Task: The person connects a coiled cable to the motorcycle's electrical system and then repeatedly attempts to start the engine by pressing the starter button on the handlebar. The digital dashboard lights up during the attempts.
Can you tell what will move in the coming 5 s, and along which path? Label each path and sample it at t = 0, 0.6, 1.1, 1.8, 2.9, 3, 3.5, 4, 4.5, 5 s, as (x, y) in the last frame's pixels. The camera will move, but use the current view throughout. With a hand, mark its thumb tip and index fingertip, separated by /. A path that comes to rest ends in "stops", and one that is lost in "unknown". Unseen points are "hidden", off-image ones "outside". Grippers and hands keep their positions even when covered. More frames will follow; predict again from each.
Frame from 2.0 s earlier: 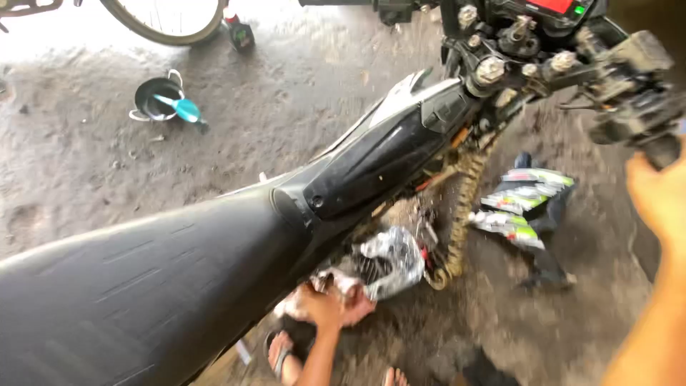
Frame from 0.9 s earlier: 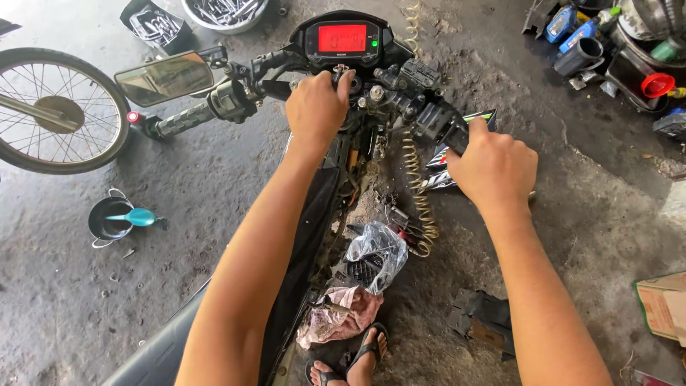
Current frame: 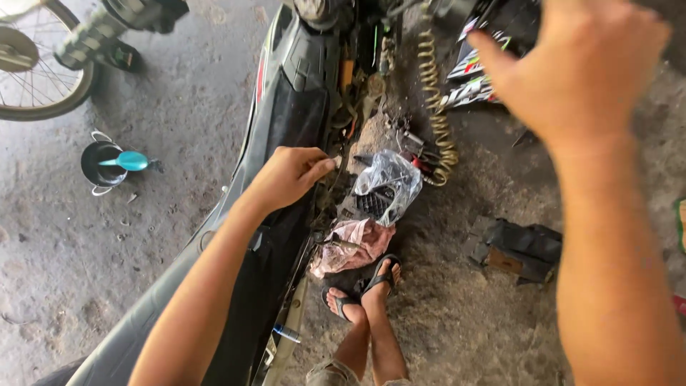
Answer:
teal-handled pliers: hidden hidden hidden hidden (417, 157) (418, 158) (431, 146) (431, 218) (347, 264) (341, 261)
left hand: (332, 158)/(322, 164) (343, 174)/(341, 169) (341, 170)/(339, 166) (330, 165)/(328, 159) (328, 301)/(325, 311) (328, 302)/(325, 311) (329, 300)/(326, 308) (279, 185)/(278, 189) (301, 165)/(297, 160) (299, 168)/(294, 165)
right hand: (495, 43)/(543, 9) (344, 232)/(341, 246) (346, 232)/(342, 234) (372, 228)/(373, 237) (433, 169)/(435, 159) (434, 169)/(436, 160) (432, 162)/(440, 162) (427, 234)/(424, 218) (353, 258)/(350, 263) (347, 252)/(347, 261)

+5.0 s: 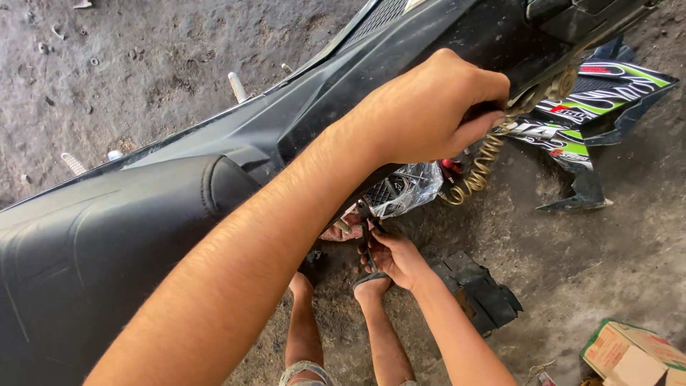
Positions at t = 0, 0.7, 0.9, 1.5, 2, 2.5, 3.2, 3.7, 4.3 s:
teal-handled pliers: (368, 238) (373, 219) (381, 234) (355, 248) stops
left hand: (500, 123)/(487, 112) (491, 124)/(483, 113) (487, 126)/(482, 115) (504, 127)/(494, 118) outside/(512, 93) (518, 78)/(520, 86) (521, 81)/(522, 90) (523, 84)/(524, 94) (525, 86)/(526, 93)
right hand: (375, 229)/(368, 239) (380, 235)/(383, 226) (380, 250)/(391, 239) (363, 197)/(355, 201) (361, 196)/(359, 200) (360, 200)/(359, 204) (369, 196)/(364, 208) (363, 198)/(361, 204) (366, 201)/(370, 196)

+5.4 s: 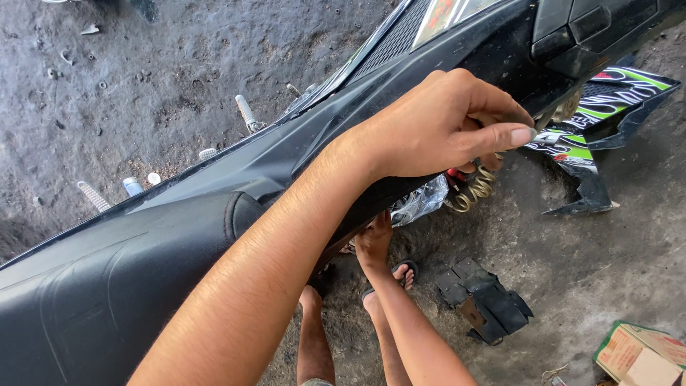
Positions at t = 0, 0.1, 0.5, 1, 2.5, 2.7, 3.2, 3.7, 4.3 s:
small round metal cap: hidden hidden hidden (447, 262) (490, 259) (485, 253) (481, 254) (482, 247) hidden
left hand: (526, 134)/(527, 120) (526, 137)/(528, 120) (531, 141)/(530, 125) (516, 160)/(523, 146) (553, 218)/(557, 205) (555, 226)/(557, 207) (549, 229)/(560, 227) (556, 191)/(567, 207) (546, 207)/(543, 175)
right hand: (360, 212)/(369, 200) (357, 214)/(367, 201) (363, 212)/(371, 209) (447, 272)/(452, 258) (471, 267)/(522, 260) (469, 264)/(517, 257) (465, 265)/(512, 259) (507, 261)/(490, 227) (407, 234)/(413, 226)

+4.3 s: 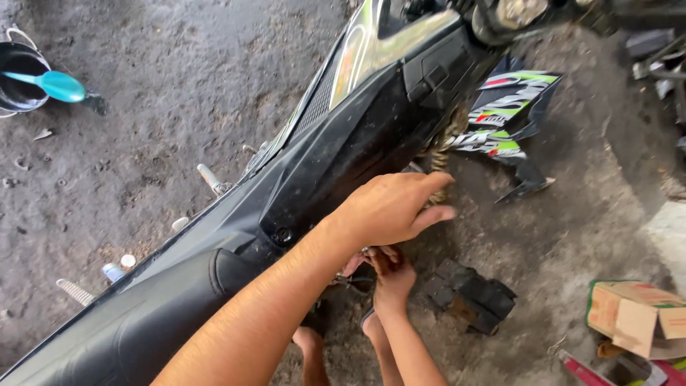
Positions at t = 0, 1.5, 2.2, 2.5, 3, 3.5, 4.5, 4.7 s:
left hand: (449, 203)/(446, 177) (438, 209)/(433, 194) stops
right hand: (376, 251)/(380, 242) (337, 250)/(348, 241) (342, 247)/(352, 233) (338, 247)/(349, 239) (336, 251)/(343, 239) (339, 248)/(344, 237) (346, 245)/(350, 230) (343, 243)/(347, 228)

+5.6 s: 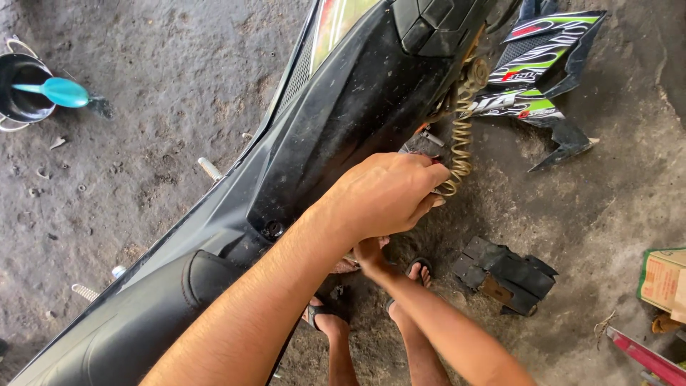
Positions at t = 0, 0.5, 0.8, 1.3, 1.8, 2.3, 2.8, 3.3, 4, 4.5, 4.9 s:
teal-handled pliers: hidden hidden hidden (384, 259) (386, 273) (403, 287) (385, 308) (340, 319) (316, 314) (347, 287) (344, 283)
left hand: (438, 204)/(429, 187) (441, 205)/(429, 189) (441, 204)/(430, 187) (434, 202)/(427, 188) (427, 200)/(420, 193) (410, 234)/(412, 221) (391, 226)/(394, 221) (386, 219)/(380, 220) stops
right hand: (346, 232)/(347, 226) (348, 239)/(353, 227) (344, 241)/(349, 228) (345, 230)/(346, 215) (383, 269)/(386, 272) (396, 298)/(398, 297) (376, 308)/(377, 296) (355, 276)/(351, 275) (345, 258)/(351, 265) (359, 272)/(359, 276) (348, 290)/(363, 290)

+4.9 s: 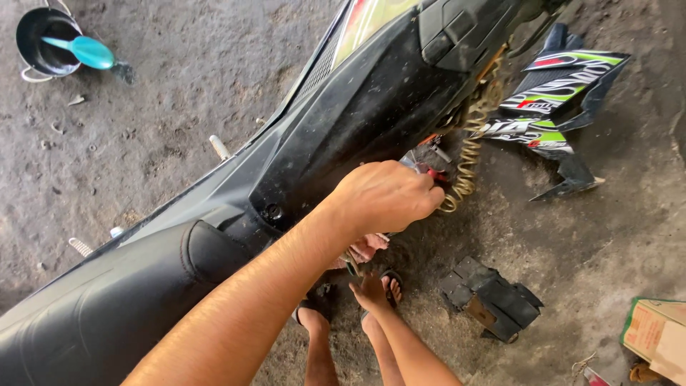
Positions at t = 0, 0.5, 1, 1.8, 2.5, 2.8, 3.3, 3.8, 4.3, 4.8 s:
left hand: (417, 201)/(413, 197) (409, 209)/(407, 202) (401, 211)/(399, 200) (391, 211)/(394, 203) (229, 13)/outside (251, 18)/outside (248, 15)/outside (246, 17)/outside (245, 17)/outside (250, 19)/outside
right hand: (350, 282)/(365, 284) (479, 263)/(485, 249) outside outside (562, 152)/(678, 66) (558, 160)/(682, 70) (563, 157)/outside (558, 157)/outside (556, 158)/outside (557, 160)/outside

